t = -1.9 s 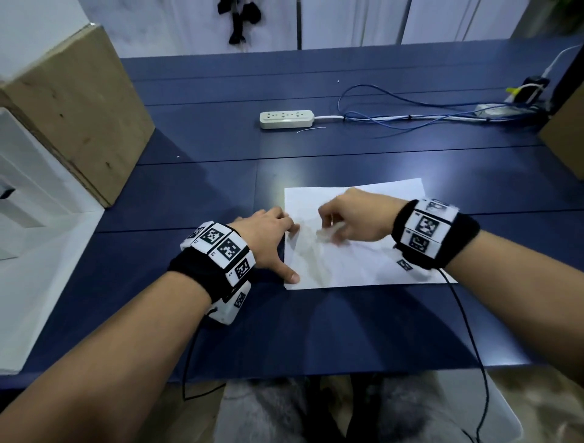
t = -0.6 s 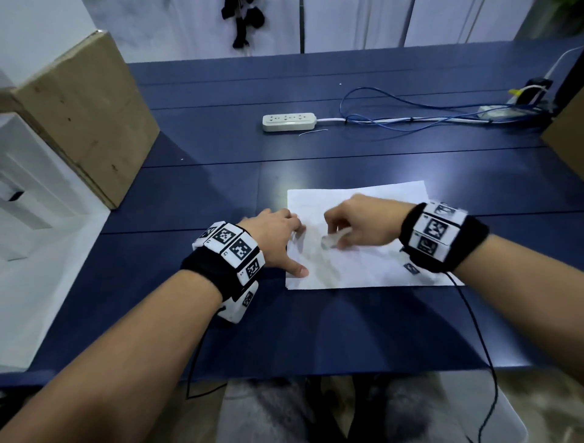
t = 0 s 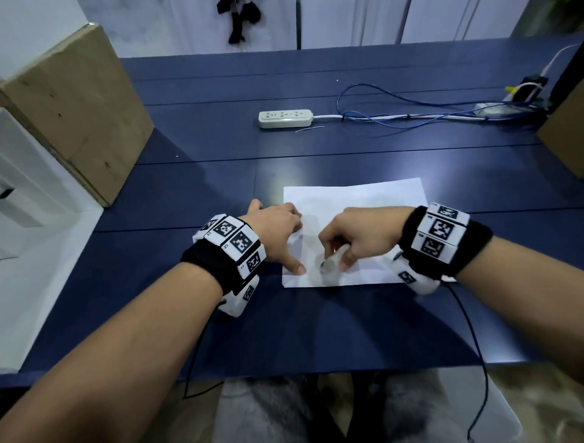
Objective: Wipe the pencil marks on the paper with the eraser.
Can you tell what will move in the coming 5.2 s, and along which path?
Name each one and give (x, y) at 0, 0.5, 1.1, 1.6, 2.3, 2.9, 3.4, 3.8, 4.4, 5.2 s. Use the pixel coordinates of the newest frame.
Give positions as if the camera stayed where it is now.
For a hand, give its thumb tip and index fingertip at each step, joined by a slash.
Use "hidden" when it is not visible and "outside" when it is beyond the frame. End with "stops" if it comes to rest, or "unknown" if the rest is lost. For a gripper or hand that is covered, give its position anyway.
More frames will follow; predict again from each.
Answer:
white eraser: (333, 262) (333, 243) (333, 216) (330, 229) (335, 241) (333, 224) (334, 239) (334, 225) (341, 269) (344, 270)
left hand: (308, 273)/(292, 237) (307, 272)/(299, 228) (306, 273)/(299, 228) (307, 273)/(300, 226) (314, 272)/(308, 228) stops
right hand: (339, 267)/(334, 258) (336, 249)/(331, 239) (333, 225)/(332, 214) (334, 236)/(332, 227) (337, 248)/(333, 238) (336, 232)/(334, 223) (339, 245)/(335, 237) (337, 232)/(336, 223) (350, 275)/(345, 267) (354, 272)/(346, 263)

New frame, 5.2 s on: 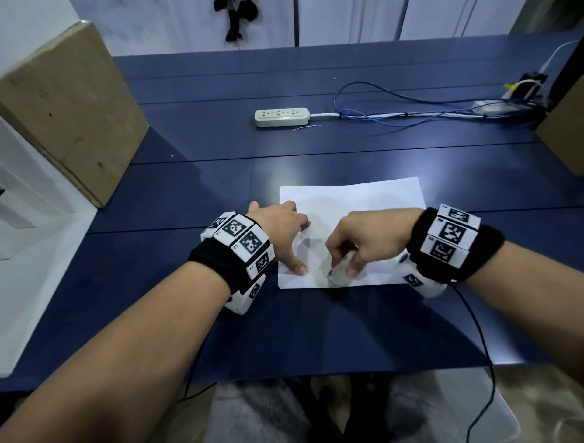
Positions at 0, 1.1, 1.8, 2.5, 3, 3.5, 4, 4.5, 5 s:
white eraser: (340, 270) (330, 222) (335, 255) (343, 259) (348, 264) (338, 245) (341, 222) (349, 220) (346, 237)
left hand: (308, 274)/(304, 229) (310, 272)/(302, 229) (309, 275)/(303, 230) (307, 274)/(309, 226) (319, 270)/(315, 225) (320, 269)/(313, 228) (320, 270)/(310, 234) (323, 271)/(310, 235) (323, 271)/(317, 230)
right hand: (350, 272)/(342, 264) (329, 228)/(328, 221) (340, 259)/(333, 252) (350, 262)/(345, 254) (355, 270)/(348, 262) (343, 248)/(337, 241) (340, 228)/(340, 219) (344, 223)/(348, 215) (349, 242)/(346, 236)

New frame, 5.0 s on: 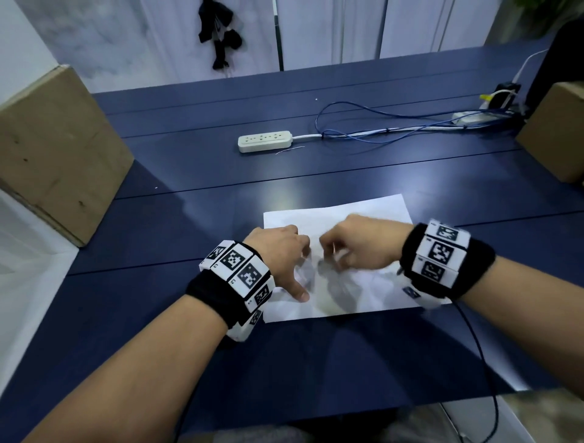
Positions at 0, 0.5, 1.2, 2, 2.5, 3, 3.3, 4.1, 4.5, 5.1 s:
white eraser: (331, 263) (338, 286) (328, 244) (330, 257) (335, 242) (335, 250) (332, 258) (340, 287) (348, 287) (344, 238)
right hand: (334, 268)/(330, 262) (346, 292)/(341, 282) (321, 249)/(327, 242) (330, 263)/(331, 255) (330, 247)/(335, 238) (335, 254)/(338, 246) (333, 264)/(332, 256) (346, 293)/(341, 282) (357, 294)/(347, 284) (341, 245)/(346, 236)

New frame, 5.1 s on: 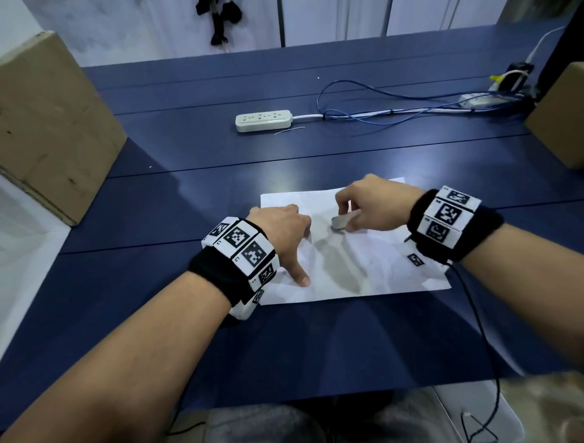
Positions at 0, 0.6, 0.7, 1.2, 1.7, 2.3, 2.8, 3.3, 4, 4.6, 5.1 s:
white eraser: (343, 221) (343, 266) (345, 275) (343, 245) (345, 220) (360, 249) (350, 191) (347, 192) (348, 218) (352, 199) (354, 230)
left hand: (311, 286)/(303, 239) (310, 286)/(301, 239) (310, 287)/(301, 239) (310, 286)/(303, 240) (310, 287)/(304, 239) (317, 262)/(306, 227) (323, 242)/(318, 211) (324, 241)/(320, 211) (330, 237)/(319, 212) stops
right hand: (339, 228)/(345, 219) (351, 270)/(344, 261) (354, 282)/(345, 273) (347, 250)/(345, 240) (340, 227)/(344, 219) (365, 260)/(357, 245) (351, 199)/(350, 189) (348, 201)/(348, 191) (356, 223)/(349, 216) (353, 206)/(352, 198) (361, 233)/(355, 223)

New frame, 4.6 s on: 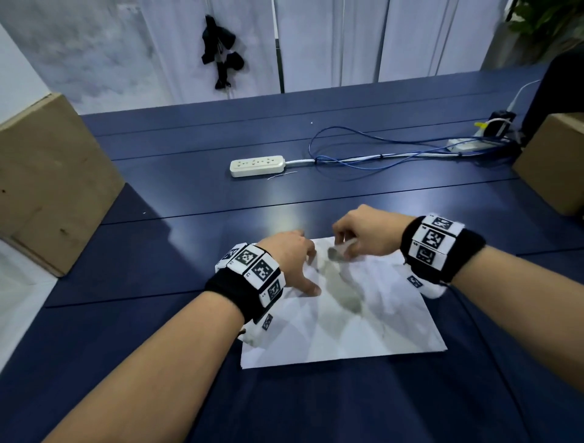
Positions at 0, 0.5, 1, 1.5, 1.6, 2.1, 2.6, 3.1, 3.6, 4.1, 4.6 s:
white eraser: (340, 249) (343, 283) (341, 271) (341, 250) (343, 244) (346, 273) (351, 277) (344, 254) (346, 243) (351, 267) (356, 282)
left hand: (319, 291)/(310, 259) (320, 290)/(310, 258) (321, 289)/(308, 263) (326, 289)/(309, 262) (326, 288)/(309, 261) (327, 289)/(316, 258) (326, 288)/(316, 256) (326, 288)/(318, 256) (326, 290)/(317, 258) (327, 286)/(322, 254) (333, 286)/(320, 255)
right hand: (342, 258)/(341, 248) (350, 287)/(343, 275) (348, 275)/(342, 266) (344, 257)/(340, 246) (343, 252)/(345, 242) (353, 281)/(351, 271) (358, 285)/(349, 275) (349, 262)/(346, 251) (342, 250)/(346, 241) (359, 270)/(355, 262) (366, 290)/(357, 280)

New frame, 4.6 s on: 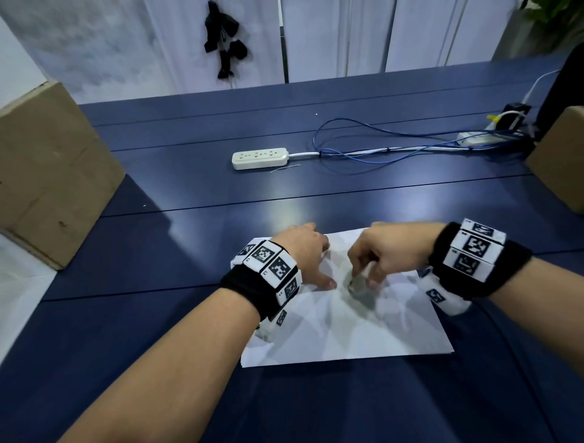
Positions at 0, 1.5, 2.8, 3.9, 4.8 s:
white eraser: (360, 280) (355, 239) (365, 267) (361, 234) (363, 248)
left hand: (336, 284)/(323, 252) (340, 283)/(322, 258) (346, 279)/(326, 254) (345, 280)/(330, 252) (345, 279)/(334, 248)
right hand: (371, 288)/(361, 278) (358, 246)/(358, 237) (372, 270)/(368, 262) (359, 240)/(363, 231) (369, 256)/(370, 245)

